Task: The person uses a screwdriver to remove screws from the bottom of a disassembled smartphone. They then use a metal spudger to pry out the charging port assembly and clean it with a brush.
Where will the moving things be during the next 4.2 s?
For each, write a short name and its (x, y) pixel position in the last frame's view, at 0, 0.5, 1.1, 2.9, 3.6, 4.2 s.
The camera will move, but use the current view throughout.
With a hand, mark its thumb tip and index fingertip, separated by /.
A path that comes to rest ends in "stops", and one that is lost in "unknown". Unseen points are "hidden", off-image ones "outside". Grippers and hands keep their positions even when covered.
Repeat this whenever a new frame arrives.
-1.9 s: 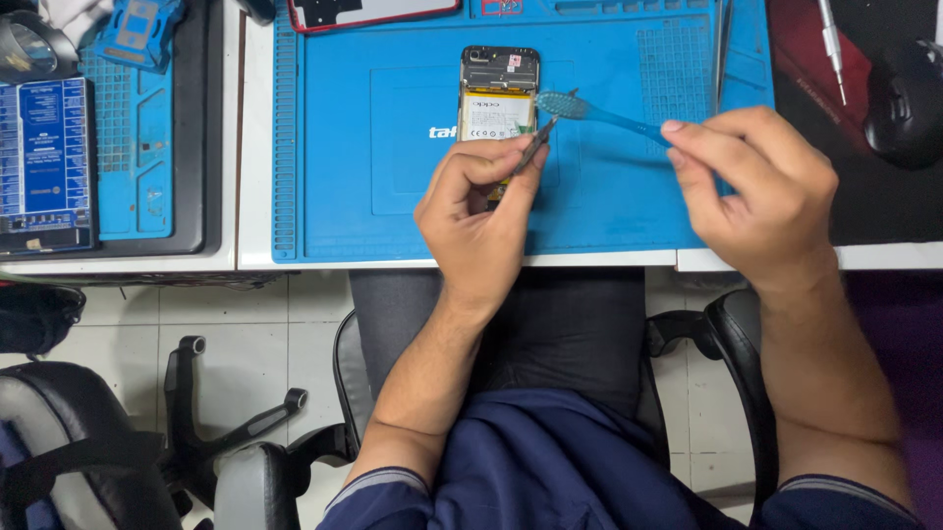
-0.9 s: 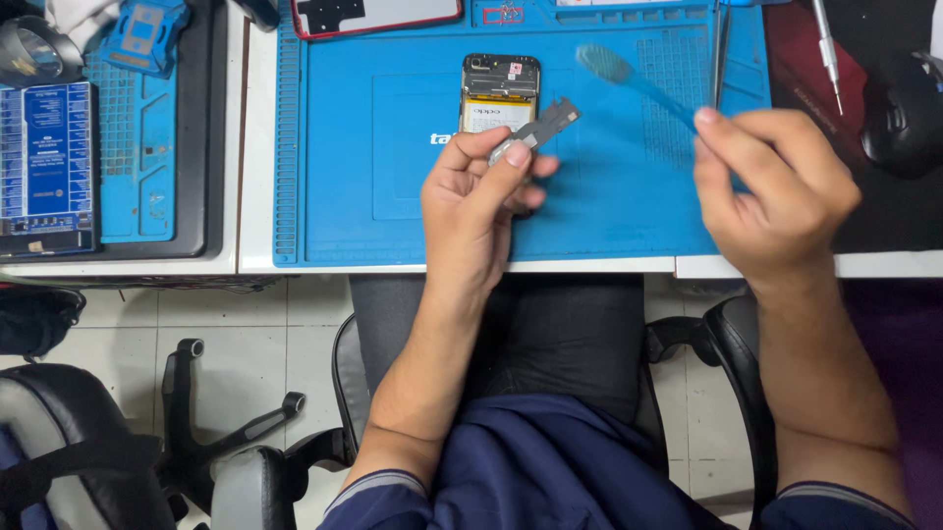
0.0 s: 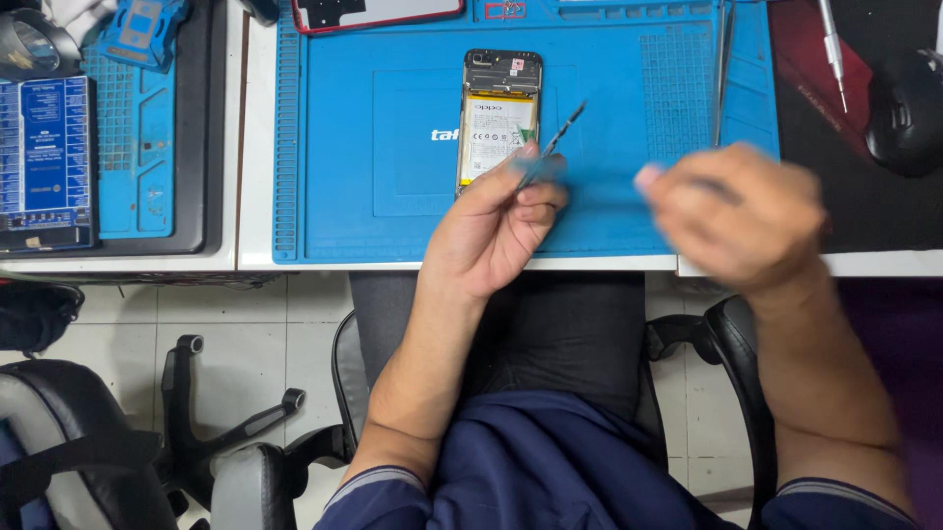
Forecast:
blue toothbrush: (619, 175) (639, 160) (649, 165) (717, 61) (714, 63) (726, 50)
opened smartphone with exposed battery: (498, 128) (498, 128) (498, 128) (498, 128) (522, 126) (493, 44)
left hand: (519, 150)/(543, 144) (526, 160)/(570, 162) (554, 194)/(563, 140) (442, 20)/outside (539, 165)/(447, 63) (491, 52)/outside
right hand: (663, 175)/(663, 175) (672, 162)/(670, 161) (689, 169)/(685, 164) (753, 92)/(747, 71) (737, 82)/(743, 50) (743, 80)/(744, 50)

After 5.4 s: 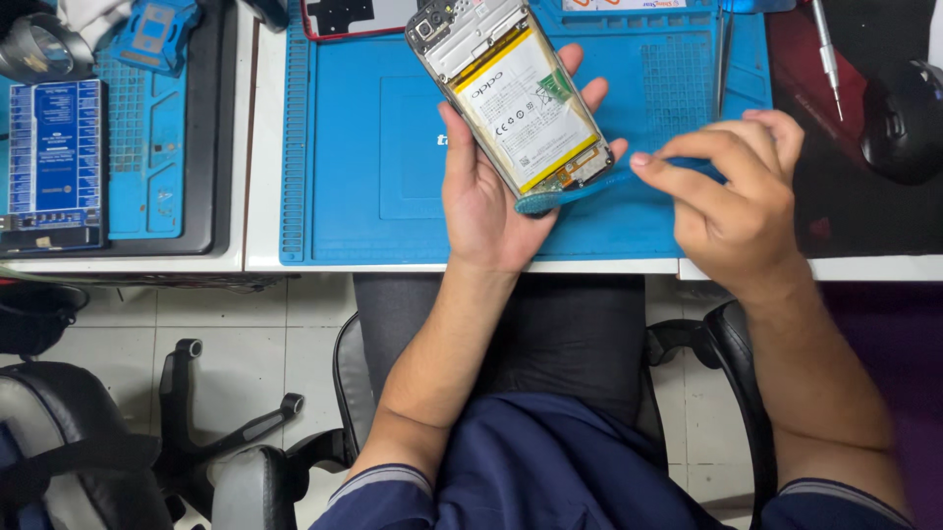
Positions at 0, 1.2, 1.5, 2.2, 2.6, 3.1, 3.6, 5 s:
blue toothbrush: (626, 174) (659, 143) (632, 178) (621, 186) (623, 182) (699, 126) (638, 154) (683, 138)
left hand: (439, 110)/(519, 44) (429, 112)/(500, 42) (430, 113)/(499, 43) (432, 114)/(504, 44) (433, 110)/(505, 42) (435, 112)/(505, 40) (439, 113)/(518, 41) (433, 118)/(515, 58)
right hand: (701, 159)/(664, 165) (716, 153)/(680, 148) (696, 155)/(662, 162) (702, 171)/(671, 170) (700, 159)/(671, 163) (741, 128)/(711, 125) (699, 142)/(669, 145) (736, 133)/(702, 129)

